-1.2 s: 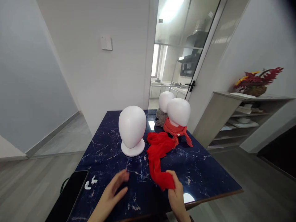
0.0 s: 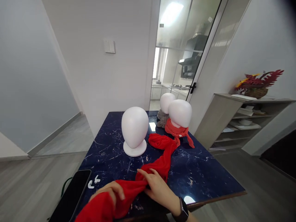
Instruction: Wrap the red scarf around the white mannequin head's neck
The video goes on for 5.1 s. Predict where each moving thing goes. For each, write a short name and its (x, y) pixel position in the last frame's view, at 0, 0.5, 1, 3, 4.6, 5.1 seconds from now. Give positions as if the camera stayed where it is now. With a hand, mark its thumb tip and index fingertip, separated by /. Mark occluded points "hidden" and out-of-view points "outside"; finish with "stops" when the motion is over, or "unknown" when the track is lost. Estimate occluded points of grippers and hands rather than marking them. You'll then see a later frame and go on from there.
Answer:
bright red scarf: (146, 174) (161, 192) (161, 172) (161, 141) (129, 185) (130, 175)
left hand: (111, 190)/(112, 191) (116, 189)/(119, 187) (138, 208)/(137, 172) (117, 140)/(118, 137) unknown
right hand: (144, 190)/(138, 171) (188, 169)/(181, 164) (145, 191)/(142, 193) unknown

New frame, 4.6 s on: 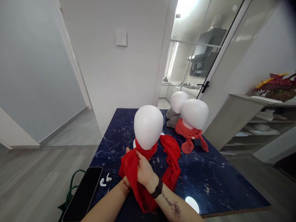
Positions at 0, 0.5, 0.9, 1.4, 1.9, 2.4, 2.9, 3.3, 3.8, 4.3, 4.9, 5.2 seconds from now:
bright red scarf: (146, 188) (148, 179) (185, 169) (157, 155) (158, 154) (164, 163) (147, 172) (137, 163) (149, 178) (158, 152) (142, 153) (154, 159)
right hand: (134, 149)/(124, 152) (159, 212)/(145, 218) unknown

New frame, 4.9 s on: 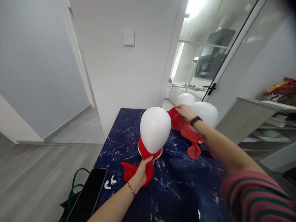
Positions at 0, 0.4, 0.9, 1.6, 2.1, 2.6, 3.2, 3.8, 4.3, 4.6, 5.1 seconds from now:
bright red scarf: (148, 155) (161, 164) (157, 167) (147, 169) (151, 175) (151, 168) (154, 169) (152, 166) (151, 160) stops
left hand: (153, 157)/(151, 154) (152, 155)/(156, 155) (155, 158)/(158, 159) (142, 164)/(146, 166) (154, 183)/(161, 186) (140, 174)/(138, 175) (147, 170)/(147, 167) (149, 161)/(150, 160) (149, 162)/(148, 159) (147, 161)/(147, 157) (148, 161)/(148, 157)
right hand: (176, 110)/(176, 112) (165, 196)/(159, 183) (160, 182)/(156, 195) (156, 179)/(153, 177) (155, 168)/(151, 182) (152, 173)/(153, 161) (155, 183)/(152, 174) (158, 182)/(156, 182) (159, 160)/(155, 157) (162, 152)/(155, 155) (160, 166)/(163, 154)

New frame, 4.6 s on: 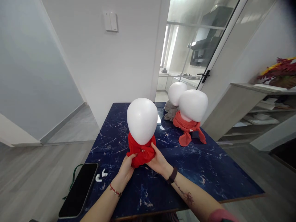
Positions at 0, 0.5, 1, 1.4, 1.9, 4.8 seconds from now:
bright red scarf: (141, 152) (141, 152) (141, 148) (140, 148) (144, 157) hidden
left hand: (137, 153)/(137, 149) (138, 153)/(139, 149) (129, 160)/(126, 160) (133, 170)/(135, 167) (135, 159)/(135, 157) (178, 197)/(181, 199)
right hand: (150, 143)/(144, 146) (149, 156)/(152, 145) (160, 129)/(161, 130) (165, 131)/(165, 131) (157, 164)/(155, 162) unknown

